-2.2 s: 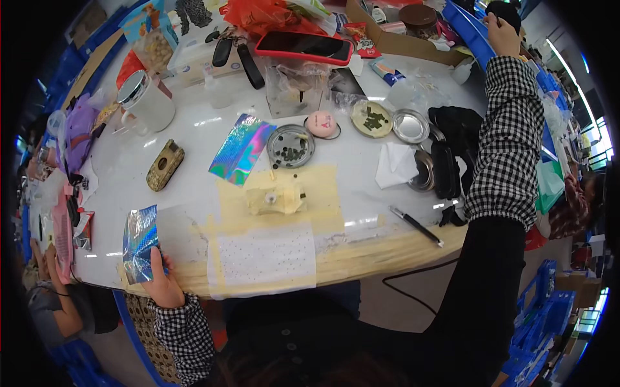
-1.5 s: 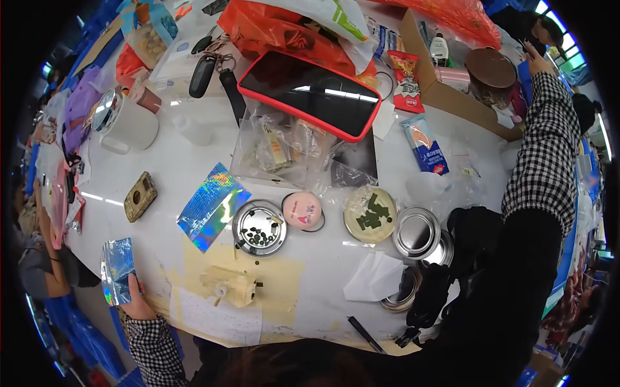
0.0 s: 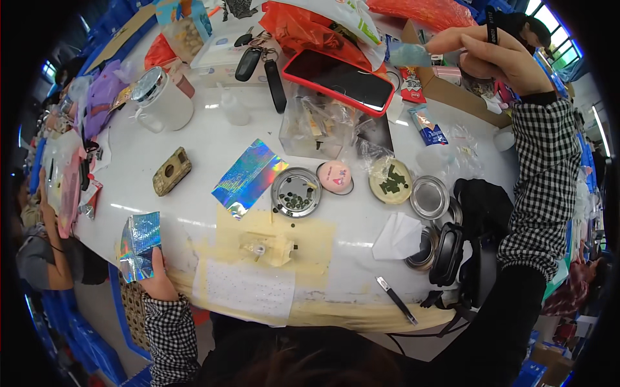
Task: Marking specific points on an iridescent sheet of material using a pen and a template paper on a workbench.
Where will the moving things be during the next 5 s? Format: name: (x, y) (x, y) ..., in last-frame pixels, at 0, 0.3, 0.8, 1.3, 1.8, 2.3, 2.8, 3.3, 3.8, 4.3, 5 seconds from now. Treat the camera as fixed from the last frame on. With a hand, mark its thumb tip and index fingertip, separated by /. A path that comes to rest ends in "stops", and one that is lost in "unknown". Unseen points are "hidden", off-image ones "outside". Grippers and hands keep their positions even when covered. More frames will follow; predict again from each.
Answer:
large iridescent sticker sheet: (139, 246) (141, 251) (144, 245) (144, 248) (144, 249) (144, 249) (187, 275) (203, 286) (203, 280) (200, 279) (198, 277)
small iridescent rectangular piece: (410, 55) (241, 174) (200, 293) (226, 271) (309, 280) stops
black tweezers: (491, 26) (323, 271) (260, 342) (279, 346) (321, 315) (340, 349) (263, 345) (253, 345) (254, 344) (248, 343) (249, 343)
left hand: (155, 249)/(155, 249) (154, 253)/(153, 251) (160, 249)/(155, 243) (158, 252)/(156, 247) (156, 253)/(155, 251) (153, 255)/(152, 248) (209, 295)/(205, 277) (221, 308)/(223, 297) (221, 305)/(217, 288) stops
right hand: (465, 38)/(436, 48) (330, 215)/(293, 193) (267, 315)/(246, 295) (293, 306)/(278, 286) (335, 299)/(329, 289) (349, 380)/(343, 318) (246, 337)/(250, 330) (232, 335)/(239, 333) (232, 325)/(242, 331) (233, 319)/(240, 332) (232, 318)/(238, 329)

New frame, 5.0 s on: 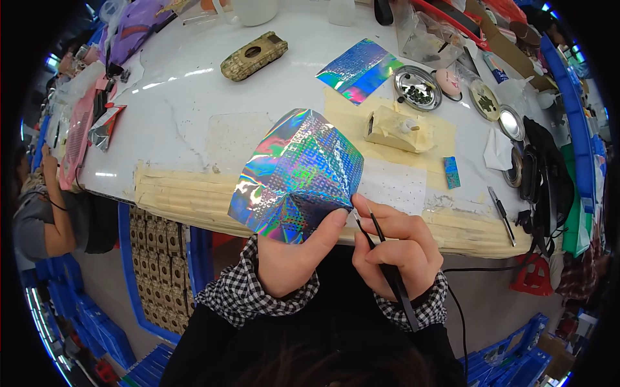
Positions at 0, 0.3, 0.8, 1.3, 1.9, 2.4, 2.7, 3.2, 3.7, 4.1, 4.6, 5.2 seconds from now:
large iridescent sticker sheet: (297, 175) (298, 173) (304, 178) (306, 178) (308, 179) (309, 178) (309, 179) (309, 180) (311, 183) (311, 182) (308, 181) (308, 171)
black tweezers: (388, 270) (389, 269) (392, 269) (413, 254) (412, 245) (414, 240) (415, 235) (415, 237) (415, 246) (417, 242) (418, 245) (396, 270)
left hand: (339, 219)/(329, 190) (339, 217)/(329, 188) (339, 214)/(328, 180) (340, 211)/(326, 184) (337, 217)/(327, 176) (338, 218)/(330, 184) (339, 217)/(331, 182) (342, 215)/(329, 186) (337, 219)/(329, 185) (339, 219)/(326, 180) (338, 214)/(319, 175) (338, 215)/(331, 186)
right hand: (355, 235)/(373, 249) (354, 234)/(374, 245) (357, 238)/(375, 239) (366, 247)/(375, 219) (366, 235)/(371, 215) (372, 232)/(371, 213) (379, 228)/(372, 212) (379, 229)/(372, 213) (370, 239)/(371, 221) (372, 238)/(371, 222) (374, 247)/(378, 219) (355, 257)/(364, 226)

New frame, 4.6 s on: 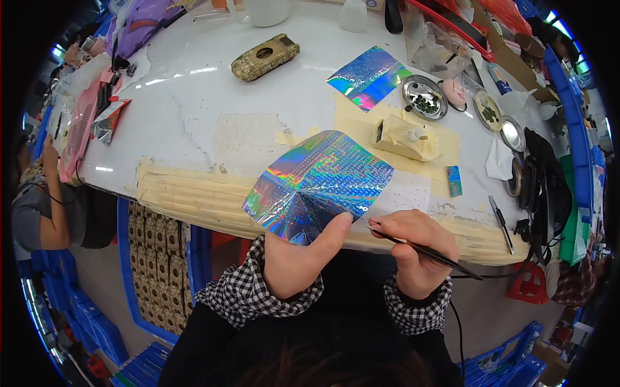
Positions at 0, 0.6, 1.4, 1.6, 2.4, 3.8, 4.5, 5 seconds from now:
large iridescent sticker sheet: (318, 185) (319, 175) (320, 174) (319, 175) (319, 174) (315, 165) (319, 173) (318, 173)
black tweezers: (423, 251) (402, 275) (395, 278) (395, 279) (399, 276) (387, 276) (413, 265) (415, 241)
left hand: (346, 219)/(328, 180) (346, 220)/(340, 191) (348, 216)/(340, 187) (344, 221)/(338, 192) stops
right hand: (381, 252)/(386, 225) (361, 262)/(373, 231) (359, 251)/(367, 225) (358, 253)/(367, 227) (358, 253)/(366, 225) (358, 240)/(362, 218) (376, 265)/(386, 220) (383, 241)/(379, 216)

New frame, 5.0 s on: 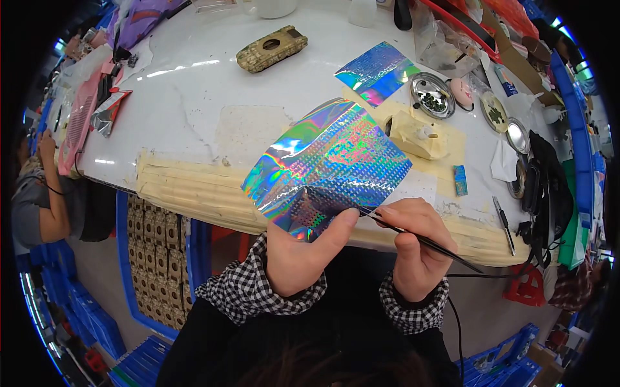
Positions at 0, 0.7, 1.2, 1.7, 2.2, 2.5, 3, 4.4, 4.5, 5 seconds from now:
black tweezers: (422, 240) (422, 232) (424, 239) (416, 263) (452, 226) (450, 223) (448, 228) (433, 276) (407, 287) (394, 278)
left hand: (352, 218)/(343, 188) (354, 217)/(349, 186) (350, 217)/(343, 186) (349, 215)/(337, 180) (329, 206)/(314, 175) (332, 206)/(311, 164) (336, 210)/(319, 172) (345, 210)/(330, 176) (345, 211)/(333, 180) (345, 212)/(337, 182)
right hand: (390, 239)/(387, 213) (397, 228)/(388, 211) (394, 236)/(385, 218) (370, 262)/(376, 233) (423, 215)/(415, 208) (418, 209)/(414, 204) (416, 211)/(416, 203) (394, 266)/(409, 236) (363, 267)/(375, 240) (354, 250)/(364, 224)

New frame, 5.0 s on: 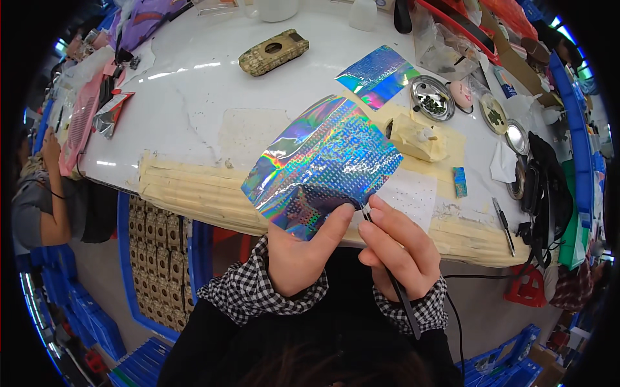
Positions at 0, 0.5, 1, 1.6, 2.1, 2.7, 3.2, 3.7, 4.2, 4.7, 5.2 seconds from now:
large iridescent sticker sheet: (322, 165) (313, 165) (310, 163) (309, 166) (311, 165) (312, 166) (325, 169) (325, 169) (319, 168) (315, 170) (313, 170)
black tweezers: (394, 278) (415, 248) (416, 246) (426, 221) (425, 221) (425, 222) (457, 212) (450, 214) (426, 237) (424, 232) (424, 231)
left hand: (346, 213)/(338, 183) (345, 214)/(338, 187) (345, 214)/(341, 191) (348, 219)/(344, 196) (347, 218)/(343, 195) (346, 219)/(340, 193) (340, 214)/(325, 179) (339, 214)/(324, 179) (346, 215)/(338, 187) stops
right hand: (355, 250)/(365, 224) (377, 237)/(377, 213) (380, 233)/(378, 210) (402, 215)/(384, 206) unknown

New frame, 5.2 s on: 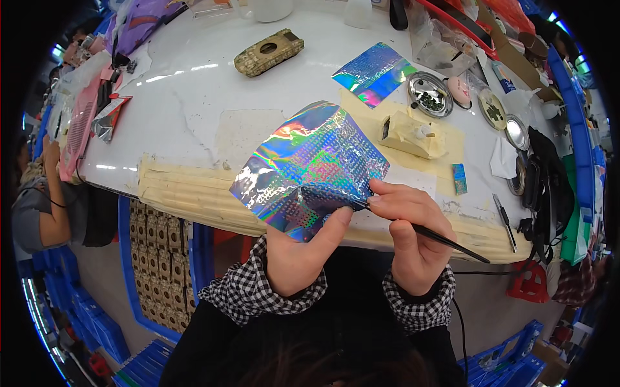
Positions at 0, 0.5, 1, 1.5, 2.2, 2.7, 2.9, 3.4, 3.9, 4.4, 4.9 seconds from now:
large iridescent sticker sheet: (311, 170) (303, 170) (296, 176) (296, 176) (319, 165) stops
black tweezers: (423, 230) (423, 233) (431, 210) (430, 211) (446, 205) (459, 208) (455, 211) (459, 211) (455, 213) (458, 214) (421, 267)
right hand: (386, 221)/(380, 206) (385, 220)/(380, 205) (403, 206)/(382, 200) (405, 207)/(381, 204) (435, 197)/(406, 197) (429, 196)/(425, 191) (427, 197)/(425, 191) (429, 197)/(429, 189) (427, 197)/(427, 189) (431, 197)/(433, 188) (371, 262)/(379, 229)

